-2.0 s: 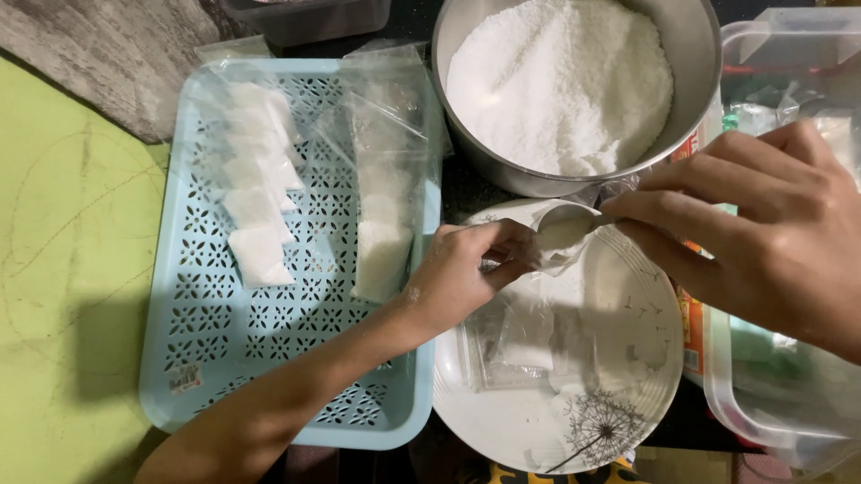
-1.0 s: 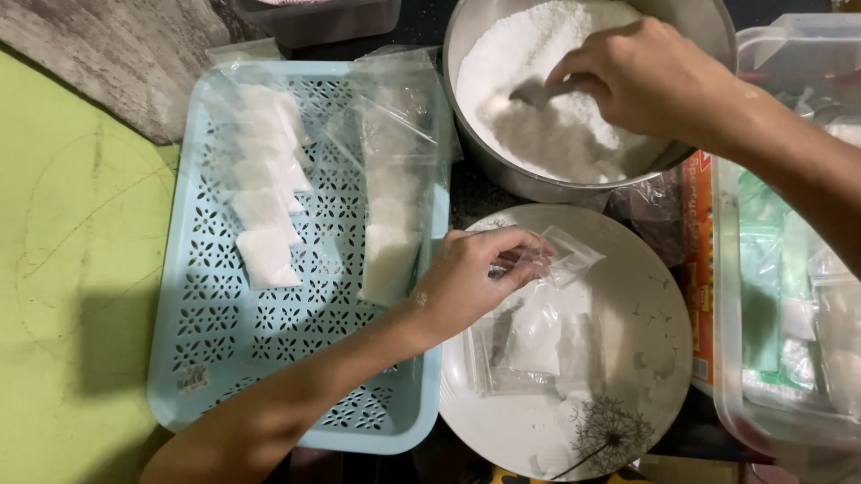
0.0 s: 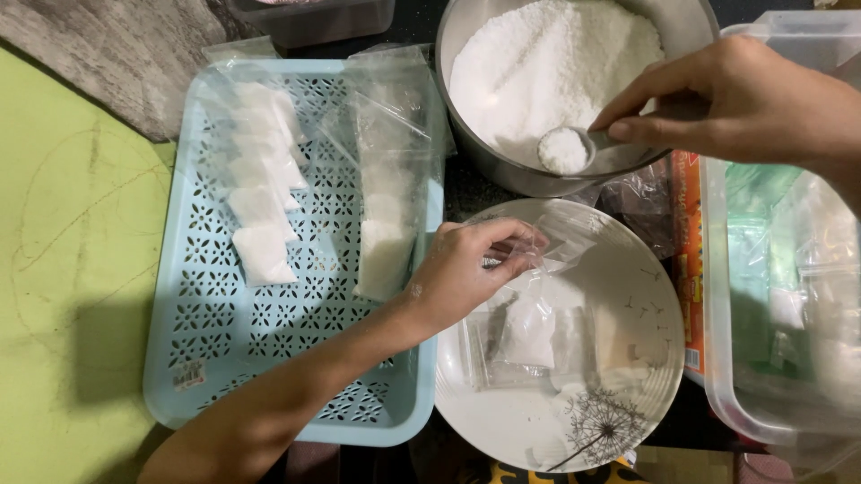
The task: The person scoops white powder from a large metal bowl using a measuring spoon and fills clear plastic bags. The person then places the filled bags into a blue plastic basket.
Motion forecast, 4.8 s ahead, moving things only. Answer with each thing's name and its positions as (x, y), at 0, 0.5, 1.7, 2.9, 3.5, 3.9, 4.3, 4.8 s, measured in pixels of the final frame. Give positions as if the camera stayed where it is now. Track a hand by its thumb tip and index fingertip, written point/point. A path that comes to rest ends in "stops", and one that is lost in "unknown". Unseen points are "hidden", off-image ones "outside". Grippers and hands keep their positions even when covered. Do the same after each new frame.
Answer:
gray measuring spoon: (601, 138) (616, 206) (596, 121) (604, 131) (600, 218) (593, 223) (604, 212) (653, 223)
right hand: (620, 139)/(608, 129) (626, 220)/(607, 193) (616, 117)/(612, 116) (627, 132)/(614, 126) (619, 221)/(610, 204) (629, 212)/(609, 217) (587, 261)/(590, 230) (603, 250)/(602, 239)

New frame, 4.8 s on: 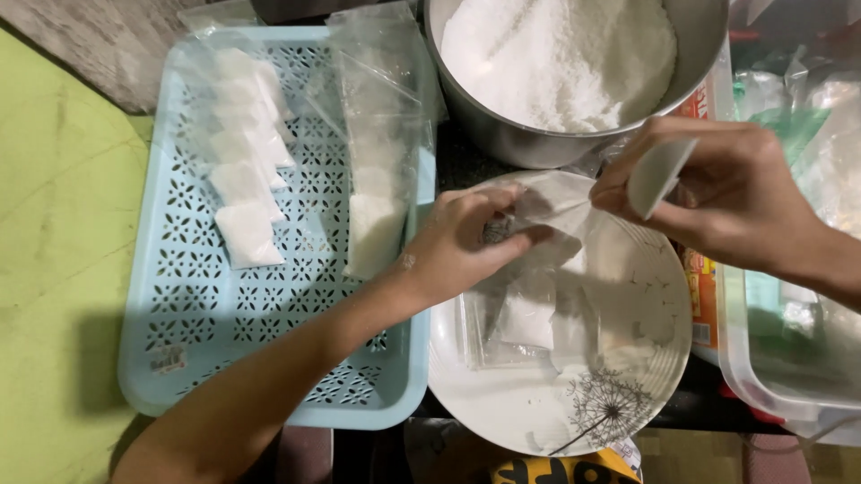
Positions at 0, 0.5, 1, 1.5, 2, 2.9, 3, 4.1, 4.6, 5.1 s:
gray measuring spoon: (659, 177) (711, 227) (624, 149) (578, 273) (516, 295) (503, 302) (499, 306) (406, 364) stops
clear bag of white powder: (530, 296) (535, 294) (531, 249) (514, 268) (472, 251) (221, 296) (222, 293) (179, 321) (166, 319) (152, 316)
clear bag of white powder: (374, 234) (374, 234) (374, 234) (374, 234) (374, 234) (374, 234) (374, 234) (368, 248) (244, 307) (239, 323)
left hand: (544, 240)/(551, 214) (559, 281)/(573, 218) (540, 235)/(546, 227) (535, 245)/(542, 231) (467, 189)/(481, 190) (198, 187)/(201, 196) (176, 191)/(188, 186) (113, 143)/(158, 120) (137, 109)/(161, 112) (143, 102)/(121, 131)
right hand: (606, 210)/(605, 198) (611, 241)/(609, 222) (619, 191)/(583, 145) (556, 323)/(623, 292) (544, 264)/(529, 252) (539, 270)/(520, 262) (537, 274)/(518, 263) (364, 220)/(363, 202) (204, 272)/(217, 271) (240, 264)/(235, 239)

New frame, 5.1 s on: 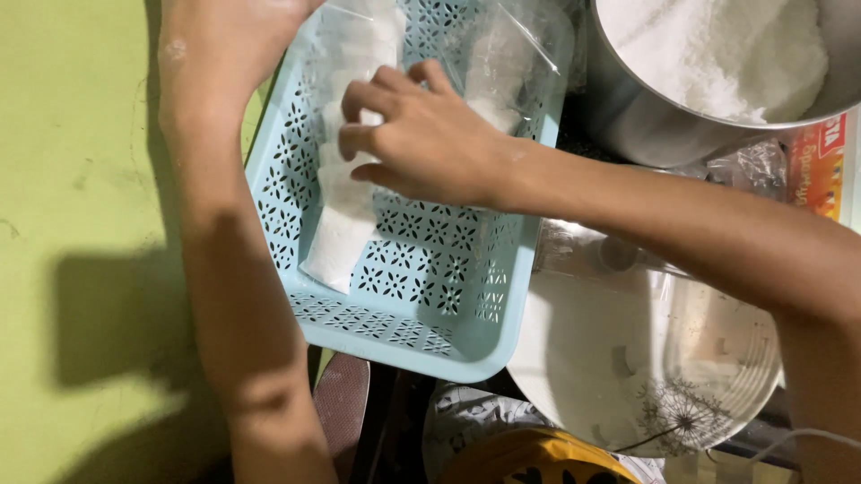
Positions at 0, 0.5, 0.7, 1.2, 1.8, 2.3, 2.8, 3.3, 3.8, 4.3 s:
clear bag of white powder: (338, 245) (338, 245) (338, 245) (322, 229) (322, 222) (323, 206) (321, 196) (330, 206) (329, 209) (323, 211)
clear bag of white powder: (495, 118) (495, 118) (495, 118) (495, 118) (495, 118) (495, 118) (495, 118) (495, 118) (478, 167) (370, 223)
left hand: (307, 4)/(278, 29) (349, 149)/(359, 125) (346, 148)/(350, 145) (313, 122)/(306, 121) (284, 101)/(300, 111) (277, 85)/(291, 88) (253, 63)/(272, 78) (285, 83)/(294, 80) (298, 62)/(289, 50) (273, 31)/(310, 33)
right hand: (356, 184)/(355, 159) (409, 128)/(396, 142) (430, 275)/(403, 271) (369, 280)/(346, 251) (350, 122)/(349, 89) (344, 112)/(339, 113) (330, 101)/(336, 108) (400, 109)/(396, 112) (498, 114)/(475, 101) (360, 207)/(366, 210)

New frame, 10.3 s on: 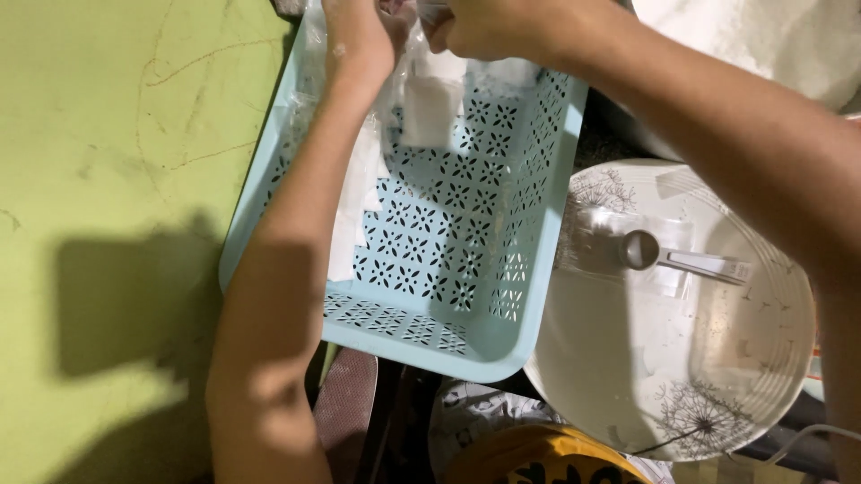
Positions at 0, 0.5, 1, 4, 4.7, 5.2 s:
clear bag of white powder: (430, 108) (428, 92) (430, 97) hidden (430, 79) (430, 79)
clear bag of white powder: (509, 73) (509, 73) (523, 41) (413, 127) stops
left hand: (408, 9)/(403, 6) (427, 11)/(425, 2) (432, 25)/(434, 22) unknown

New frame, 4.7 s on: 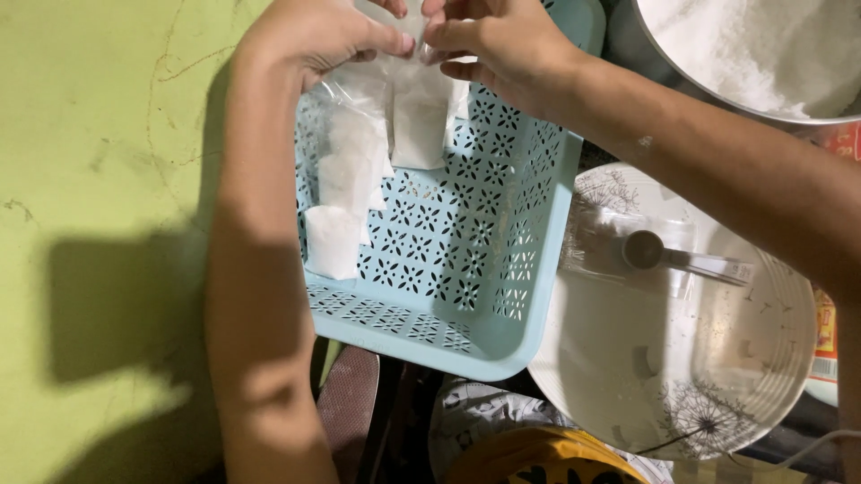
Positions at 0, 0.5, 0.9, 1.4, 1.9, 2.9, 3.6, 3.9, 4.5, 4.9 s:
gray measuring spoon: (679, 259) (679, 259) (679, 259) (679, 259) (679, 259) (680, 295) (688, 315) stops
empty clear plastic bag: (627, 250) (627, 250) (627, 250) (627, 250) (627, 250) (679, 237) (657, 248) (659, 252) (660, 255) (668, 257)
left hand: (408, 54)/(406, 28) (400, 37)/(395, 12) (393, 21)/outside unknown
right hand: (425, 41)/(433, 38) outside/(461, 22) (423, 29)/(449, 13) unknown

